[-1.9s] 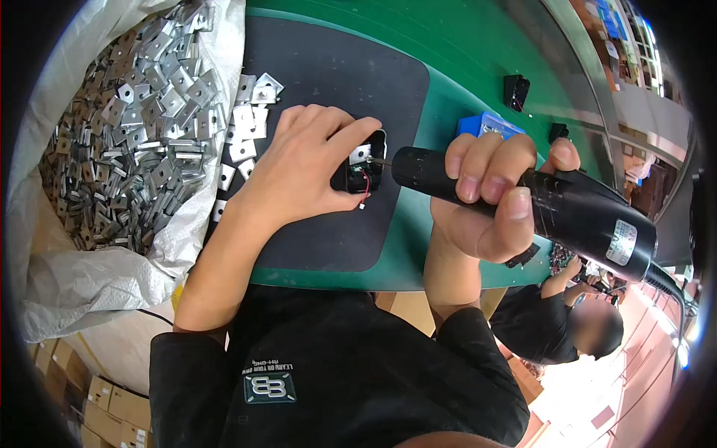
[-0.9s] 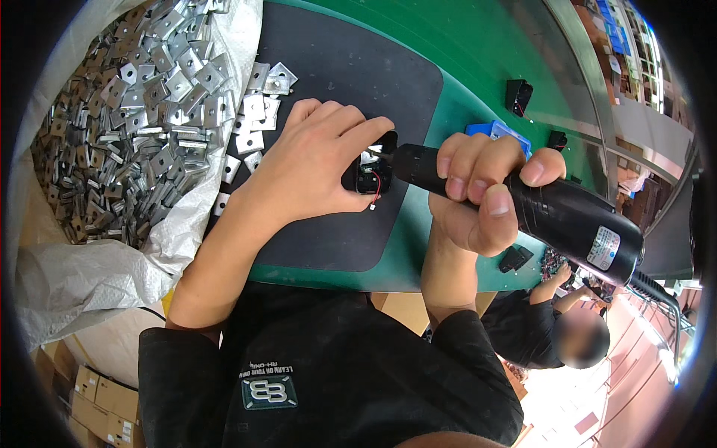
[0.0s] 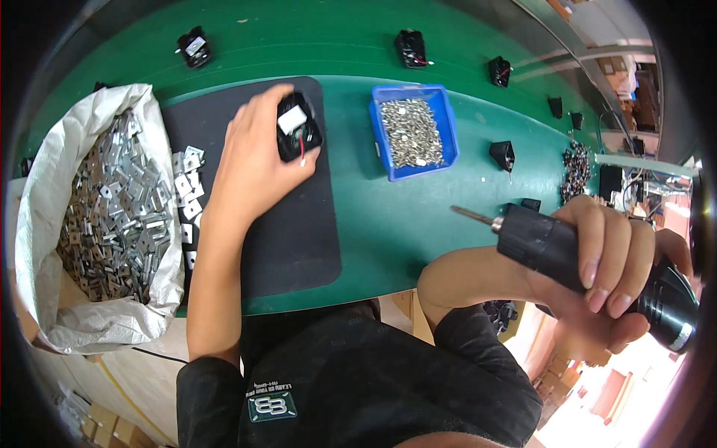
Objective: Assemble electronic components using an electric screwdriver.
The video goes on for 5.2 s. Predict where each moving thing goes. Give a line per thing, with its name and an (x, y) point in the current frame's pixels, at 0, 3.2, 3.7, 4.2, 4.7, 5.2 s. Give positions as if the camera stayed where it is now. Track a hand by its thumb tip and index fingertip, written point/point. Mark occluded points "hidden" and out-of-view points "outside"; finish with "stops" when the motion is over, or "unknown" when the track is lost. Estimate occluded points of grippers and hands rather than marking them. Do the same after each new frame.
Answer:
black electric screwdriver: (588, 263) hidden hidden (588, 239) (594, 244) (587, 247)
black plastic housing with red wire: (296, 125) hidden (294, 47) stops
black plastic housing with red wire: (412, 48) (290, 204) (292, 206) (291, 205) stops
left hand: (304, 149)/(289, 89) (281, 207)/(270, 203) (285, 200)/(277, 179) (359, 159)/(368, 137) (397, 141)/(393, 137) (449, 172)/(450, 167)

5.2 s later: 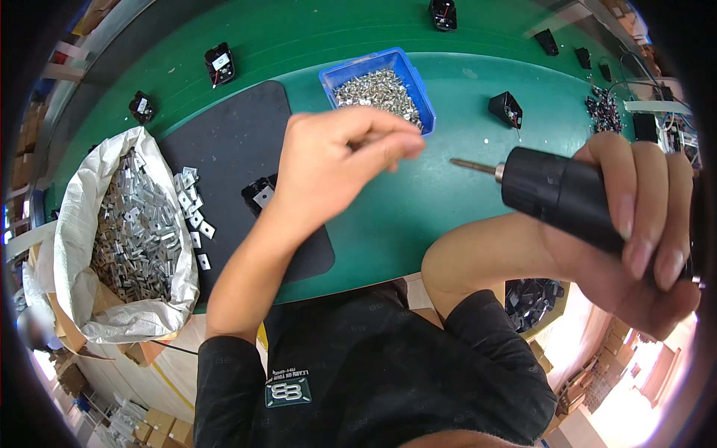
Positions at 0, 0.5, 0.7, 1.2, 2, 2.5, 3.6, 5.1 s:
black electric screwdriver: (594, 207) (568, 248) (559, 256) (542, 250) (224, 205) (271, 213) (265, 216) (609, 245)
black plastic housing with red wire: (263, 195) (263, 195) (263, 195) (263, 195) (284, 201) (289, 199) (281, 201) (302, 50)
square metal plate with hole: (264, 197) (264, 197) (264, 197) (264, 197) (281, 193) (287, 192) (279, 194) (304, 46)
small silver screw: hidden (353, 200) (351, 210) (307, 226) (193, 217) (221, 203) (223, 199) hidden
left hand: (404, 138)/(407, 133) (337, 215)/(355, 186) (336, 227)/(344, 197) (317, 231)/(315, 209) (297, 235)/(252, 161) (297, 220)/(275, 170) (293, 223)/(275, 173) (328, 74)/(299, 27)
right hand: (661, 324)/(681, 280) (648, 376)/(650, 328) (634, 398)/(638, 342) (630, 394)/(643, 321) (240, 256)/(188, 120) (269, 222)/(273, 145) (258, 242)/(277, 188) (612, 383)/(628, 355)

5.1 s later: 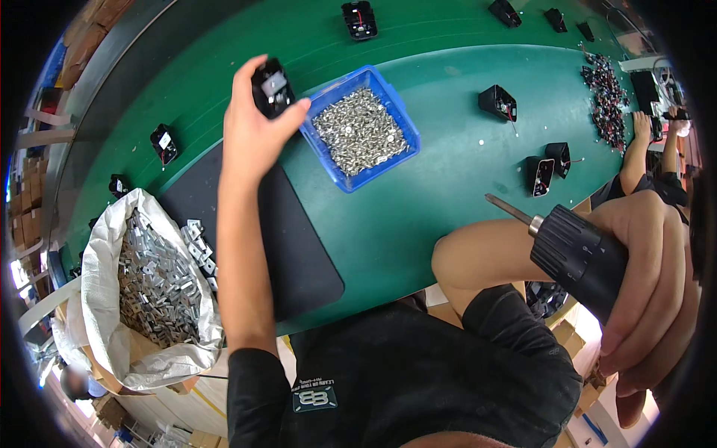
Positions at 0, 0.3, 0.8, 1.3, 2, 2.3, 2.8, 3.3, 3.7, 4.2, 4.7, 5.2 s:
black electric screwdriver: (605, 280) (629, 254) (634, 208) (629, 222) (470, 64) (452, 89) (496, 121) (490, 125) (536, 161) (501, 136) (497, 131) (494, 138)
black plastic housing with red wire: (272, 88) (270, 68) hidden hidden (204, 131) stops
black plastic housing with red wire: (358, 20) (358, 20) (358, 20) (288, 43) (271, 237) stops
square metal plate with hole: (273, 84) (269, 67) hidden hidden (212, 113) (212, 113) (212, 113) (212, 113) (212, 113) (212, 113) hidden hidden
square metal plate with hole: hidden hidden hidden hidden hidden hidden hidden (219, 225) (234, 233) (237, 244) (259, 239) (280, 225)
left hand: (305, 106)/(264, 63) (292, 85)/(262, 45) (348, 38)/outside (304, 72)/(290, 52) (270, 277)/(256, 228) (210, 258)/(199, 240) (229, 245)/(218, 241) (224, 239)/(216, 223) (234, 243)/(225, 230) (242, 241)/(231, 231) (260, 243)/(249, 235) (272, 235)/(262, 233)
right hand: (588, 427)/(611, 400) (632, 380)/(645, 347) outside/(588, 373) (668, 331)/(688, 289) (503, 29)/outside (423, 73)/(441, 23) (481, 100)/(514, 40) (460, 96)/(514, 60) (559, 157)/(596, 101) (508, 125)/(533, 61) (514, 117)/(531, 60) (500, 122)/(520, 64)

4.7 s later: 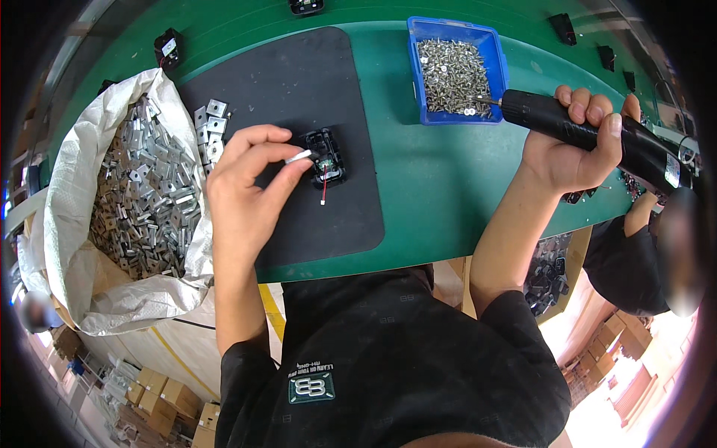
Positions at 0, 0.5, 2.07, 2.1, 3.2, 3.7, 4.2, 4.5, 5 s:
black electric screwdriver: (588, 131) (593, 135) (594, 250) (588, 262) (470, 271) (424, 191) (411, 176) (385, 188) (401, 211)
square metal plate with hole: (298, 157) (322, 148) stops
small silver screw: hidden hidden (406, 209) (401, 220) (316, 221) (287, 155) (290, 150) (279, 153) (336, 146)
left hand: (299, 161)/(289, 148) (311, 157)/(301, 152) (404, 204)/(410, 183) (399, 220)/(405, 199) (328, 236)/(310, 180) (331, 182)/(321, 118) (335, 184)/(326, 121) stops
right hand: (613, 127)/(627, 94) (608, 126)/(626, 93) (645, 301)/(674, 245) (637, 327)/(669, 272) (505, 399)/(604, 342) (425, 228)/(514, 117) (402, 190)/(486, 94) (378, 218)/(423, 148) (413, 295)/(499, 170)

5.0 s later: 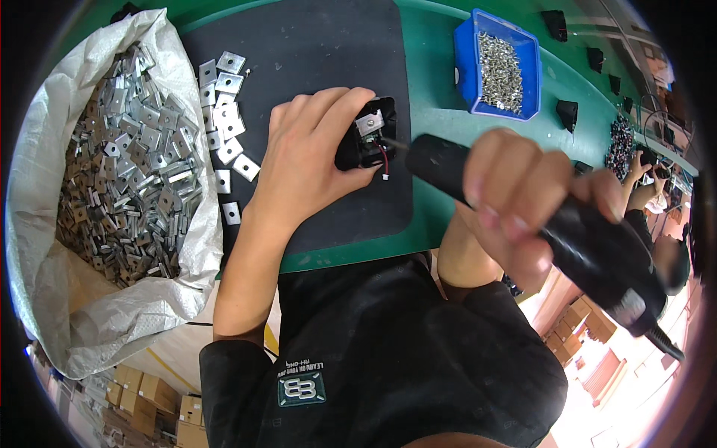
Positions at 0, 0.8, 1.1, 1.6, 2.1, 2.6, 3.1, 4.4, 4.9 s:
black electric screwdriver: (538, 213) (558, 204) (547, 184) (533, 197) (485, 231) (472, 296) (467, 331) (590, 143) (600, 183)
black plastic housing with red wire: (370, 134) outside stops
square metal plate with hole: (370, 123) outside stops
left hand: (359, 162)/(373, 95) (417, 97)/(423, 22) (426, 254)/(440, 220) (421, 279)/(414, 254) (373, 314)/(373, 287) (334, 339)/(348, 328) (342, 347)/(343, 345) (343, 231)/(348, 224) (506, 25)/outside
right hand: (533, 287)/(633, 204) (515, 214)/(536, 150) (495, 217)/(502, 132) (476, 246)/(470, 150) (421, 294)/(425, 196) (408, 337)/(428, 263) (404, 359)/(429, 292) (567, 148)/(577, 106) (586, 175)/(616, 149)

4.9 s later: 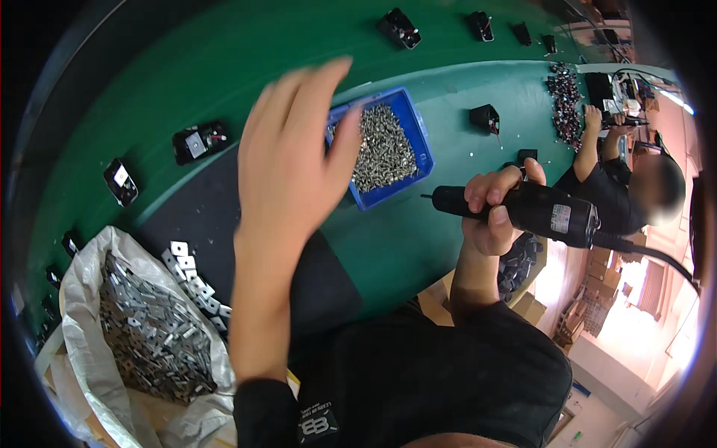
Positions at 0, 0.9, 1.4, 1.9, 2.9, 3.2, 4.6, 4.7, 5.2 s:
black electric screwdriver: (515, 207) (520, 198) (544, 192) (532, 178) (509, 262) (516, 273) (485, 266) (475, 260) (480, 247)
black plastic housing with red wire: (400, 28) (316, 69) (281, 264) stops
small silver screw: hidden hidden hidden hidden (367, 293) (364, 290) (356, 279) (348, 279) (357, 263)
left hand: (350, 114)/(346, 72) (333, 103)/(293, 41) (283, 296)/(259, 234) (196, 262)/(183, 243) (360, 298)/(358, 285) (359, 298)/(361, 282) (322, 318)/(264, 270) (309, 306)/(258, 246) (250, 272)/(203, 217)
right hand: (494, 212)/(530, 153) (521, 209)/(540, 150) (593, 223)/(596, 166) (570, 184)/(569, 141) (579, 305)/(590, 234) (585, 312)/(592, 249) (548, 314)/(561, 243) (541, 306)/(551, 232) (534, 283)/(538, 205)

